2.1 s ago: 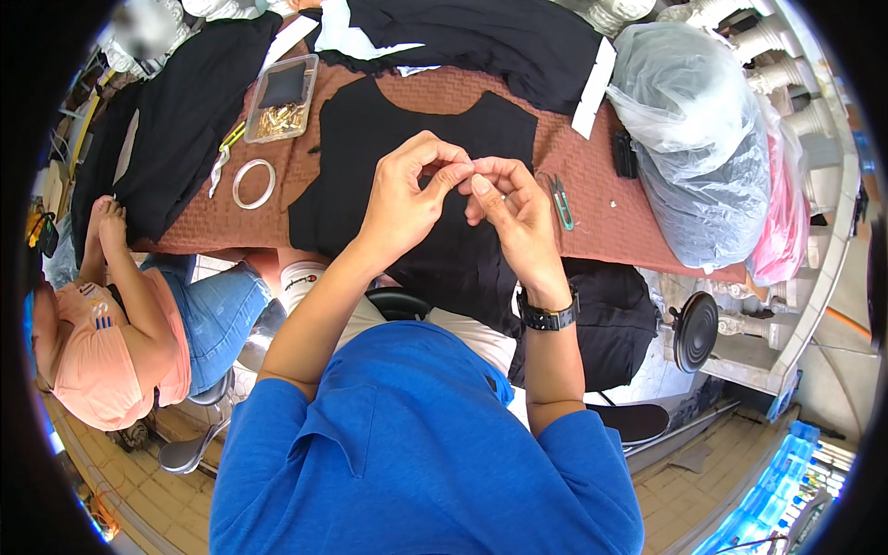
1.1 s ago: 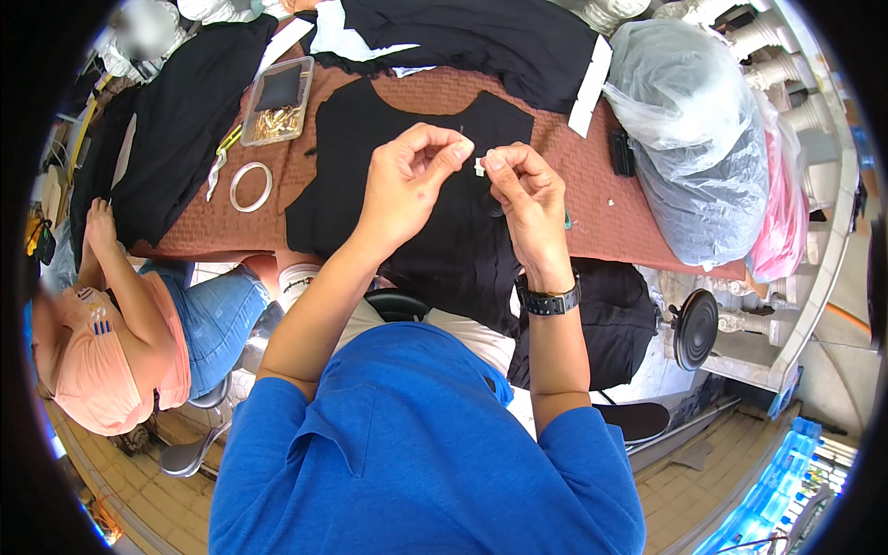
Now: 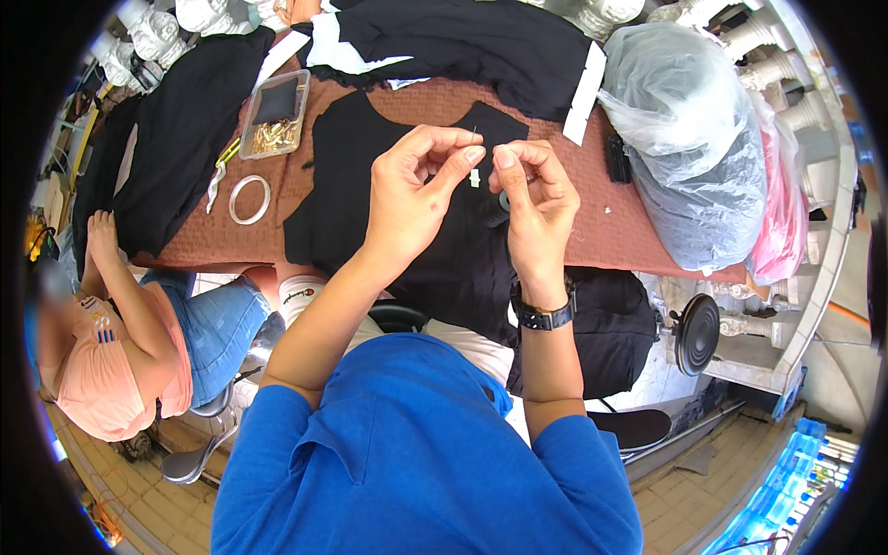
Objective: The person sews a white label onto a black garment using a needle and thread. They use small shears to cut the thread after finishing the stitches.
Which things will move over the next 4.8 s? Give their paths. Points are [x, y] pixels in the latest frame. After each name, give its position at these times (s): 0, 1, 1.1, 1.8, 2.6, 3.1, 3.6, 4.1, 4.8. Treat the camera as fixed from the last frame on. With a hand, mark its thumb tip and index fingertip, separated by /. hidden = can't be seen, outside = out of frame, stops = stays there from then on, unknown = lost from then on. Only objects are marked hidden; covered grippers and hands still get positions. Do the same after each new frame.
left hand: [477, 151]/[473, 146] [491, 160]/[491, 151] [491, 160]/[492, 151] [493, 164]/[496, 151] [491, 167]/[493, 159] [493, 170]/[495, 159] [493, 170]/[494, 160] [489, 173]/[491, 166] [478, 184]/[484, 176]
right hand: [495, 157]/[495, 154] [506, 162]/[506, 158] [506, 162]/[506, 159] [513, 161]/[510, 157] [513, 167]/[509, 161] [510, 169]/[510, 158] [509, 169]/[508, 159] [505, 172]/[506, 164] [519, 167]/[518, 164]

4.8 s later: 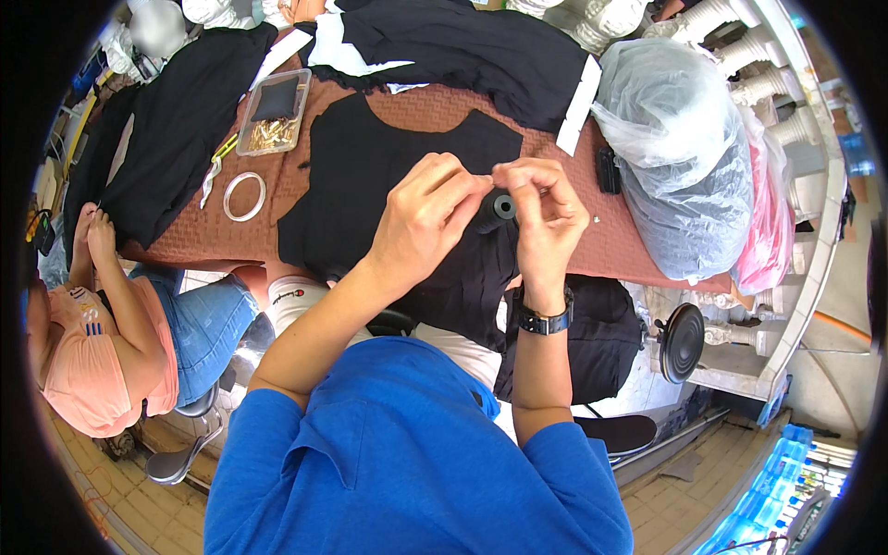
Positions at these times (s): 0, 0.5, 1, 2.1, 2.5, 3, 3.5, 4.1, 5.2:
length of black thread: hidden hidden hidden [494, 166] hidden hidden hidden hidden [536, 160]
left hand: [476, 190]/[482, 183] [461, 168]/[472, 162] [489, 249]/[471, 216] [480, 165]/[479, 160] [536, 141]/[538, 132] [532, 155]/[549, 146] [535, 160]/[551, 154] [548, 181]/[540, 167] [533, 167]/[529, 168]
right hand: [516, 175]/[516, 173] [540, 201]/[531, 199] [543, 186]/[532, 186] [527, 154]/[516, 155] [561, 162]/[551, 166] [558, 165]/[557, 157] [542, 167]/[538, 165] [553, 141]/[541, 147] [551, 137]/[546, 142]

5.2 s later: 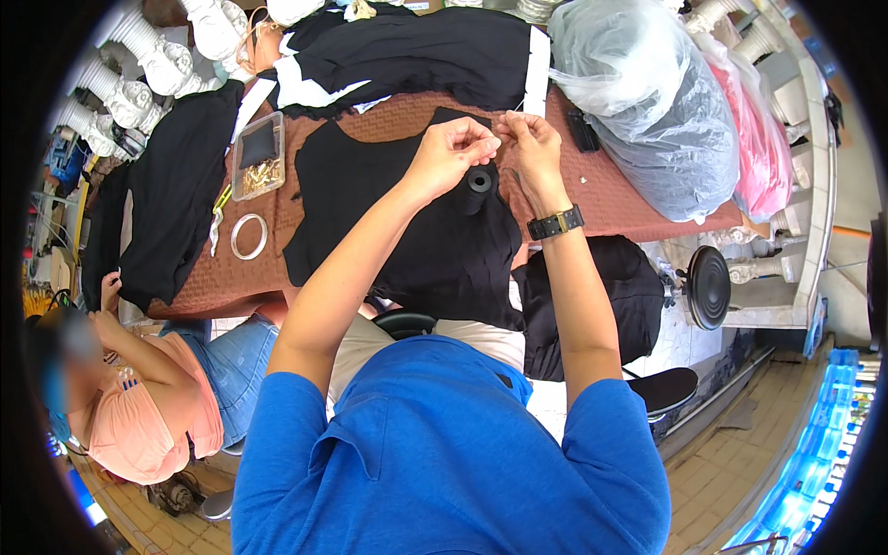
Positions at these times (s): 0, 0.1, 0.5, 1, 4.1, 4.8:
length of black thread: [499, 136] [498, 136] [504, 130] [510, 160] [520, 122] hidden
left hand: [497, 142]/[494, 145] [495, 141]/[491, 145] [488, 146]/[485, 150] [489, 160]/[483, 165] [416, 185]/[421, 184] [404, 179]/[408, 177]
right hand: [509, 112]/[507, 117] [510, 112]/[508, 117] [526, 105]/[527, 106] [540, 143]/[539, 150] outside [522, 194]/[536, 184]

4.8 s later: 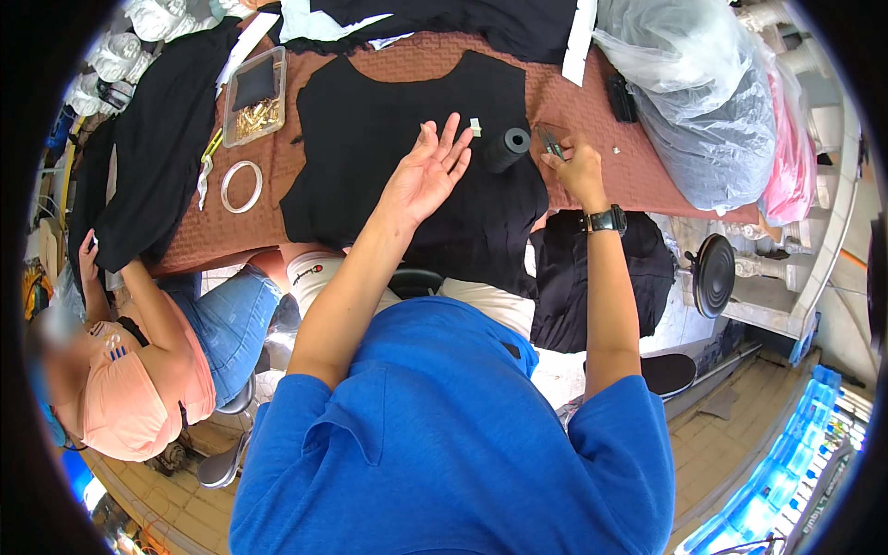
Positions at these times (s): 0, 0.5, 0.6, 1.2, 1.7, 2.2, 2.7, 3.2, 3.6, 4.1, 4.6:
green thread snips: [552, 146] [496, 185] [478, 197] [468, 177] [465, 175] [470, 180] [575, 150] stops
black thread spool: [508, 148] [508, 148] [508, 148] [508, 148] [508, 148] [508, 148] [508, 148] [446, 25] [251, 26] [245, 41] [245, 41]
left hand: [426, 127]/[431, 125] [426, 125]/[431, 123] [427, 127]/[433, 124] [431, 132]/[439, 129] [431, 139]/[437, 140] [427, 136]/[434, 138] [414, 152]/[411, 153] [415, 162]/[414, 162] [419, 164]/[417, 162] [401, 163]/[401, 165] [263, 155]/[273, 166]
right hand: [549, 155]/[566, 146] [498, 177]/[479, 175] [490, 168]/[455, 184] [479, 144]/[450, 173] [476, 139]/[451, 169] [488, 143]/[459, 179] [562, 144]/[588, 139] [438, 29]/outside [242, 31]/[248, 6] [274, 46]/[283, 45] [585, 69]/[570, 89]

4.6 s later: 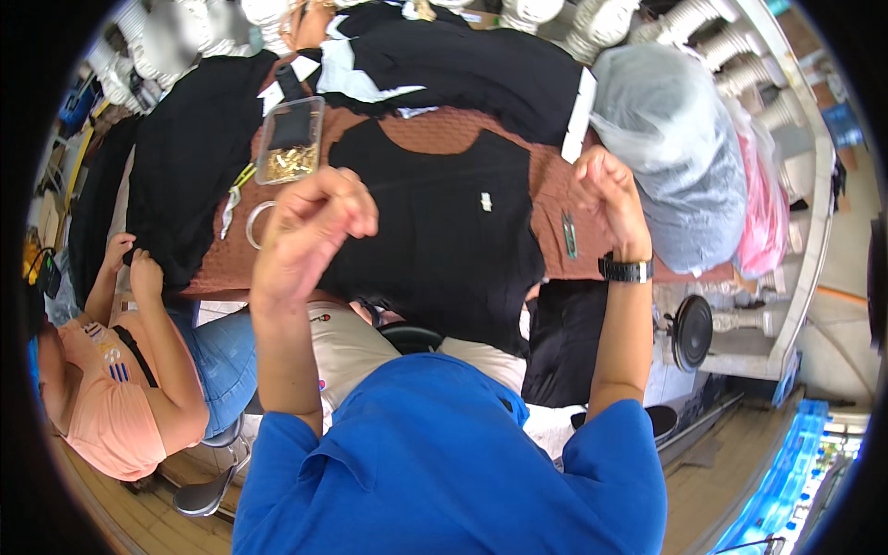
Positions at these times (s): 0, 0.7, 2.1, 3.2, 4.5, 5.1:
sewing needle: hidden hidden [466, 235] [469, 240] [478, 263] [479, 267]
length of black thread: [465, 180] [477, 226] [458, 242] [459, 243] [479, 264] [484, 264]
left hand: [344, 203]/[348, 215] [76, 445]/[80, 424] [454, 262]/[456, 221] [443, 249]/[442, 237] [471, 264]/[472, 257] [473, 252]/[475, 247]
right hand: [591, 161]/[577, 177] [626, 183]/[620, 187] [475, 250]/[467, 240] [474, 251]/[471, 245] [483, 271]/[484, 268] [476, 265]/[478, 256]

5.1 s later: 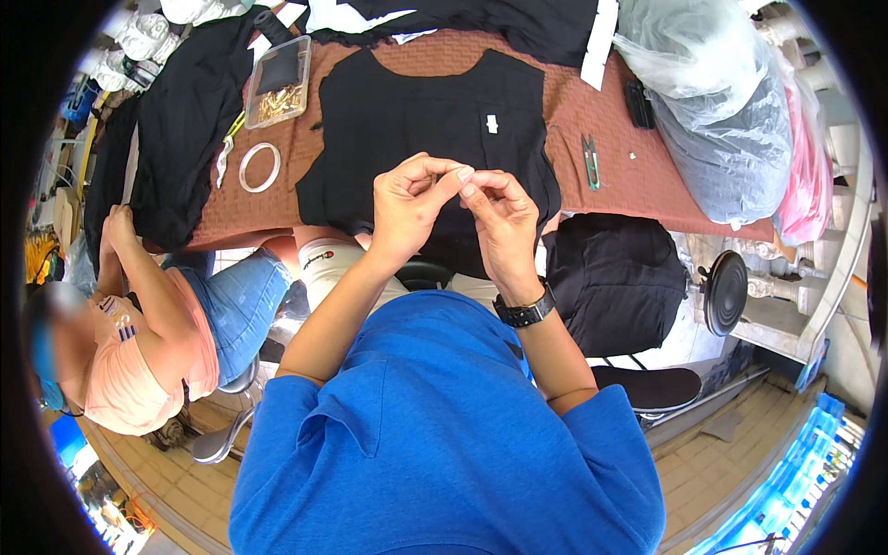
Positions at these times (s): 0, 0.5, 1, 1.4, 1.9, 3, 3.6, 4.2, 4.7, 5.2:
sewing needle: [474, 192] [476, 196] [434, 225] [391, 228] hidden hidden hidden hidden hidden hidden
length of black thread: [479, 189] [484, 189] [545, 211] [545, 220] [543, 218] [546, 246] hidden hidden hidden hidden
left hand: [464, 175]/[467, 170] [466, 199]/[462, 195] [427, 227]/[424, 222] [384, 230]/[381, 225] [357, 221]/[352, 214] [341, 252]/[336, 249] [419, 190]/[417, 180] [420, 177]/[415, 182] [443, 237]/[448, 220] [409, 221]/[408, 225]
right hand: [468, 189]/[470, 179] [497, 173]/[494, 174] [694, 186]/[688, 178] [746, 229]/[745, 223] [766, 243]/[765, 238] [788, 252]/[785, 250] [767, 266]/[771, 254] [734, 333]/[747, 326] [440, 232]/[441, 222] [722, 536]/[748, 530]

